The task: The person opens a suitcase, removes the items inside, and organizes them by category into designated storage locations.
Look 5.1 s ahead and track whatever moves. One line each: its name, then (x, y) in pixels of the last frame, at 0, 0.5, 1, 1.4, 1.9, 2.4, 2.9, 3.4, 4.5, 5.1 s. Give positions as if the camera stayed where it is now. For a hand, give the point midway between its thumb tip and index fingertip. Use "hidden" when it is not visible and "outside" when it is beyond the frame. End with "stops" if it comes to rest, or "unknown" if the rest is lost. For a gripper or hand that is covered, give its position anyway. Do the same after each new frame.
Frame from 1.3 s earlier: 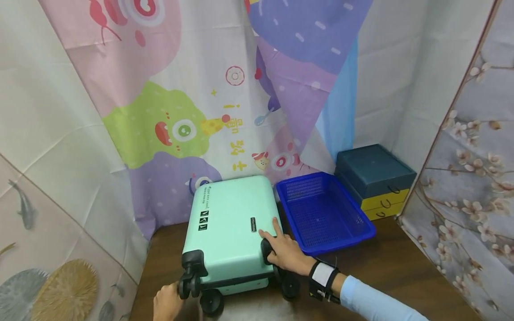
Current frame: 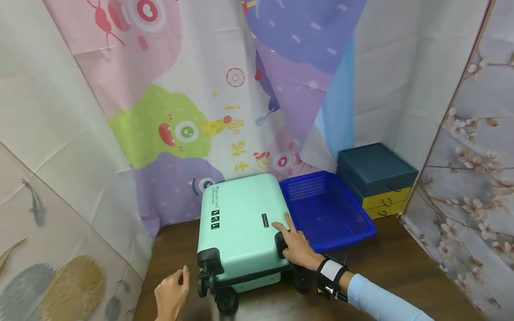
mint green hard-shell suitcase: (244, 232) (239, 229) (235, 227) (225, 232) (202, 238) (197, 247) (198, 251) stops
left hand: (189, 270) (248, 255) (245, 248) (205, 244) (153, 253) (131, 284) (134, 294) (139, 300) (220, 248) (235, 248)
right hand: (276, 232) (268, 221) (270, 210) (282, 260) (284, 263) (284, 262) (284, 262) (285, 262) (278, 244) (272, 245)

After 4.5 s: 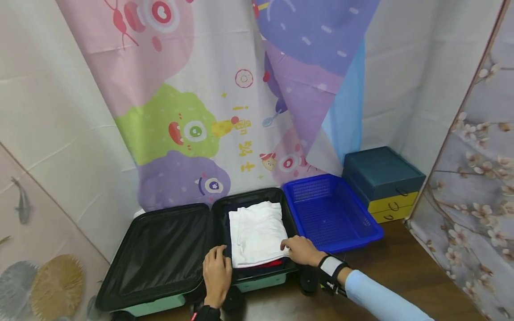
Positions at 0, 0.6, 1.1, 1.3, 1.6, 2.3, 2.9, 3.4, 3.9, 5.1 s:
folded white garment: (258, 234) (258, 233) (258, 234) (258, 235) (258, 238) (261, 237) (280, 221) (307, 214) (316, 213) (326, 217)
left hand: (225, 247) (239, 248) (237, 239) (237, 239) (244, 239) (244, 233) (264, 218) (291, 212) (305, 222) (300, 234)
right hand: (282, 245) (276, 246) (274, 236) (273, 234) unknown

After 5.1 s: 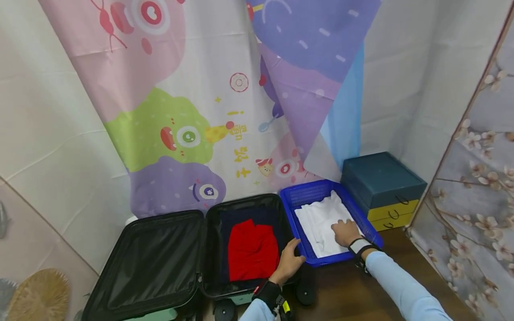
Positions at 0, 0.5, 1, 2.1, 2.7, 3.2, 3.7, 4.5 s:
folded red garment: (252, 250) (252, 250) (252, 250) (247, 255) stops
left hand: (298, 243) (297, 246) (295, 247) (238, 259) stops
right hand: (329, 231) (304, 246) (319, 243) (265, 252) (264, 257) (262, 258) (258, 255) (262, 256)

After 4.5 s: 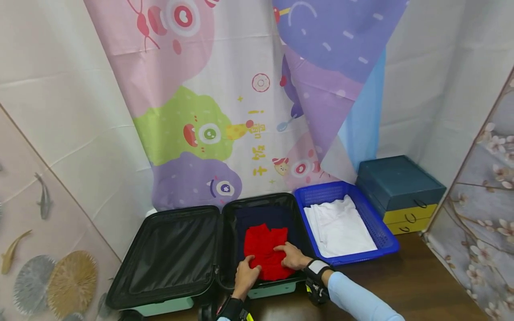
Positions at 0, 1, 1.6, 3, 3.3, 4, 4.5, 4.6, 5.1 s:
folded red garment: (267, 251) (283, 237) (304, 227) (336, 231) (335, 232) (337, 229) (337, 230) (335, 229) (340, 231)
left hand: (254, 257) (272, 241) (293, 233) (324, 237) (315, 234) (315, 241) (308, 243) (301, 244) (262, 249)
right hand: (277, 252) (291, 239) (311, 229) (343, 225) (340, 230) (327, 236) (332, 233) (326, 231) (286, 247)

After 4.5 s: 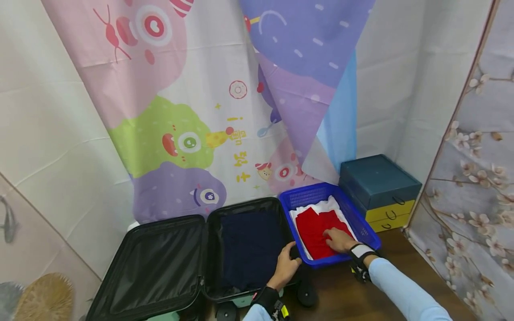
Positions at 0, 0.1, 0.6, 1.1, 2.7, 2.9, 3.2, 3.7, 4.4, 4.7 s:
folded navy garment: (251, 249) (251, 249) (251, 249) (244, 252) (244, 249) (244, 251) (244, 251) (247, 252) (254, 251) (265, 243)
left hand: (293, 246) (287, 247) (248, 255) (233, 263) (234, 261) (234, 259) (236, 258) (237, 257) (240, 244) (247, 234)
right hand: (317, 234) (311, 233) (271, 252) (272, 262) (275, 257) unknown

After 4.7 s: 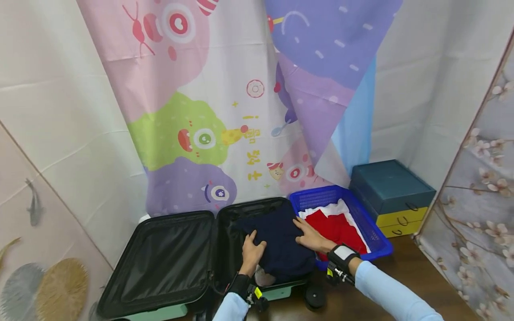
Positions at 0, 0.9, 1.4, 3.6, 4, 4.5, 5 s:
folded navy garment: (279, 241) (315, 229) (327, 226) (335, 227) stops
left hand: (257, 232) (293, 217) (307, 226) (307, 245) (301, 260) (293, 276) (293, 276)
right hand: (291, 225) (328, 214) (340, 214) (333, 246) (326, 250) (342, 220) (379, 199)

